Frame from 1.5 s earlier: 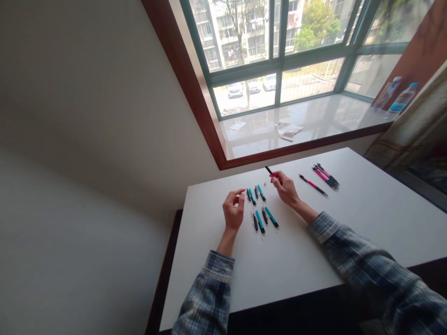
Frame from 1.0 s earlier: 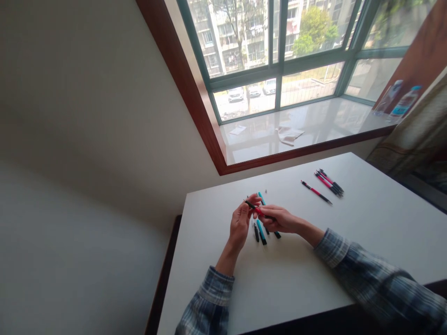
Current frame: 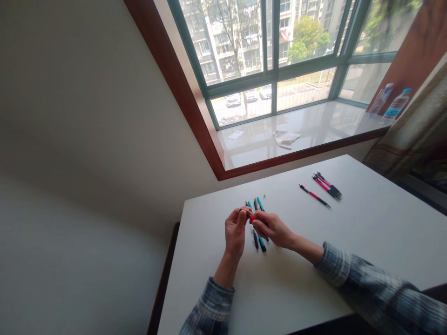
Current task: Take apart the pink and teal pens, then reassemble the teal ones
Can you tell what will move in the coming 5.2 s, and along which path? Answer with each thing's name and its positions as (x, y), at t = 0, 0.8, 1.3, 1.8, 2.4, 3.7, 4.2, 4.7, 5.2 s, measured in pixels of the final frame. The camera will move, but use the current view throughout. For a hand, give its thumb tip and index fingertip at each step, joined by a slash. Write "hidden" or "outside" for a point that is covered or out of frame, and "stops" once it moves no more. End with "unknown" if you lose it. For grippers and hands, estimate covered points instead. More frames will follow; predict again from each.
pink pen barrel: (255, 221) (263, 220) (268, 219) (268, 225) (270, 222) (274, 221) (272, 221) (272, 223) (275, 218)
black pen grip section: (247, 214) (249, 213) (253, 215) (255, 218) (255, 217) (247, 211) (246, 213) (247, 221) (233, 217)
left hand: (244, 212)/(249, 215) (250, 213)/(249, 212) (254, 215)/(251, 214) (256, 214)/(254, 215) (260, 218)/(257, 214) (245, 213)/(245, 210) (250, 214)/(252, 212) (261, 217)/(263, 217) (242, 208)/(242, 215)
right hand: (252, 221)/(256, 228) (254, 220)/(256, 219) (262, 221)/(262, 221) (267, 220)/(266, 229) (265, 224)/(266, 224) (265, 222)/(264, 220) (266, 220)/(265, 225) (264, 225)/(265, 231) (265, 221)/(267, 225)

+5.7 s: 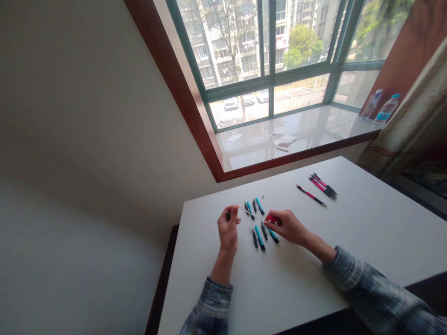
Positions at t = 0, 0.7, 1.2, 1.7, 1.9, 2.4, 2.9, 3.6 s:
pink pen barrel: (272, 220) (284, 208) (282, 210) (280, 210) (277, 216) (276, 222) (279, 201) (273, 198)
black pen grip section: (228, 216) (226, 216) (228, 216) (236, 219) (251, 225) (253, 229) (261, 213) (268, 197)
thin white pen refill: (251, 214) (271, 204) (269, 205) stops
left hand: (236, 207)/(237, 209) (233, 206)/(235, 209) (236, 206)/(237, 210) (250, 210)/(250, 213) (263, 219)/(264, 220) (266, 224)/(271, 228) (255, 217)/(261, 216) (251, 216)/(256, 210)
right hand: (264, 223)/(269, 227) (279, 210)/(284, 214) (276, 213)/(277, 214) (273, 211)/(274, 214) (266, 219)/(265, 217) (265, 226)/(261, 222) (270, 204)/(268, 200) (268, 200)/(264, 196)

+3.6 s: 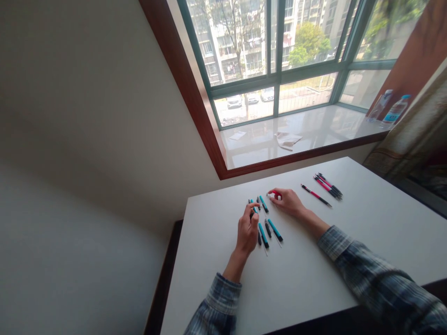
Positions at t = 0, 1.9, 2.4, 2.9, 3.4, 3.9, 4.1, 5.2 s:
pink pen barrel: (277, 196) (276, 202) (275, 205) (276, 205) (266, 205) (259, 206) (264, 205) (283, 195)
left hand: (256, 213)/(260, 207) (249, 209)/(251, 204) (250, 210)/(253, 206) (251, 209)/(253, 206) (261, 211)/(259, 206) (253, 208)/(253, 208) (258, 211)/(258, 210) (245, 208)/(245, 206)
right hand: (272, 198)/(268, 194) (271, 203)/(269, 204) (270, 206)/(269, 209) (271, 206)/(271, 208) (268, 206)/(258, 208) (267, 205)/(264, 197) (271, 201)/(271, 194) (283, 196)/(282, 195)

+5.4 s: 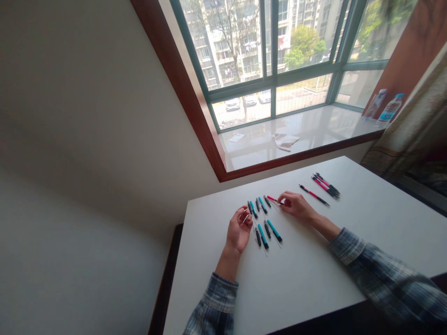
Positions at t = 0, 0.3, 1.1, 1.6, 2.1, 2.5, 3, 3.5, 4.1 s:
right hand: (281, 205)/(279, 205) (282, 203)/(280, 205) (281, 203)/(281, 203) (283, 200)/(281, 200) (280, 201)/(277, 197) (272, 203)/(264, 205) (271, 196)/(266, 195) (263, 194)/(261, 195) (264, 194)/(264, 196)

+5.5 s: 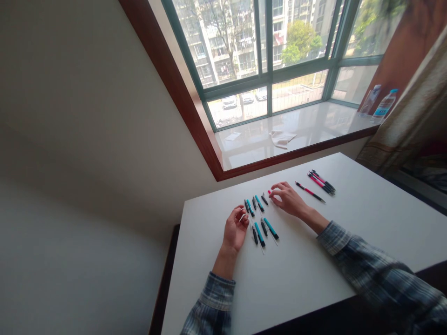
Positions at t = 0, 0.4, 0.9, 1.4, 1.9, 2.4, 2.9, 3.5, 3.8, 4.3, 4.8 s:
small white pen plunger: (242, 218) (242, 218) (241, 217) (241, 218) (242, 218) (242, 218) (241, 218) (240, 217) (241, 217) (248, 213) (270, 193)
left hand: (242, 208)/(241, 207) (242, 208)/(242, 207) (242, 208)/(242, 207) (242, 208)/(243, 207) (242, 209)/(242, 207) (242, 209)/(242, 207) (242, 208)/(243, 206) (241, 208)/(241, 207) (239, 207)/(243, 204) (241, 205)/(251, 201) (239, 207)/(245, 200)
right hand: (273, 197)/(270, 199) (271, 199)/(270, 202) (271, 200)/(271, 202) (268, 191)/(266, 191) (265, 192)/(264, 194) (267, 188)/(265, 191) (266, 191)/(264, 193) (266, 194)/(264, 197) (264, 195)/(261, 197) (250, 220)/(247, 222) (272, 195)/(269, 197)

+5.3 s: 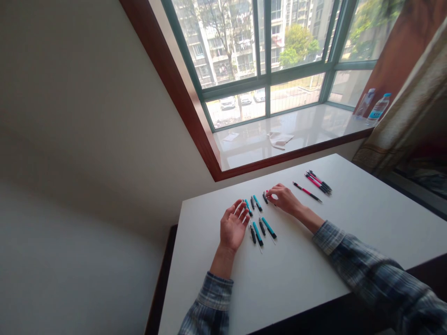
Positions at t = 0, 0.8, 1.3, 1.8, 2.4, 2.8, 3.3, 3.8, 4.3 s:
pink pen with black grip: (307, 193) (307, 193) (307, 193) (307, 193) (307, 193) (307, 193) (307, 193) (304, 193) (274, 200)
left hand: (236, 207)/(240, 200) (234, 206)/(238, 201) (234, 207)/(237, 202) (234, 206)/(235, 202) (235, 206)/(236, 202) (235, 206)/(237, 202) (234, 206)/(236, 202) (239, 207)/(239, 203) (254, 210)/(252, 207)
right hand: (269, 197)/(266, 199) (275, 197)/(273, 198) (274, 198)/(273, 199) (278, 221)/(278, 225) (277, 231)/(276, 233) (276, 228)/(273, 230) (277, 207)/(274, 208) (302, 190)/(300, 183) (278, 199)/(279, 197)

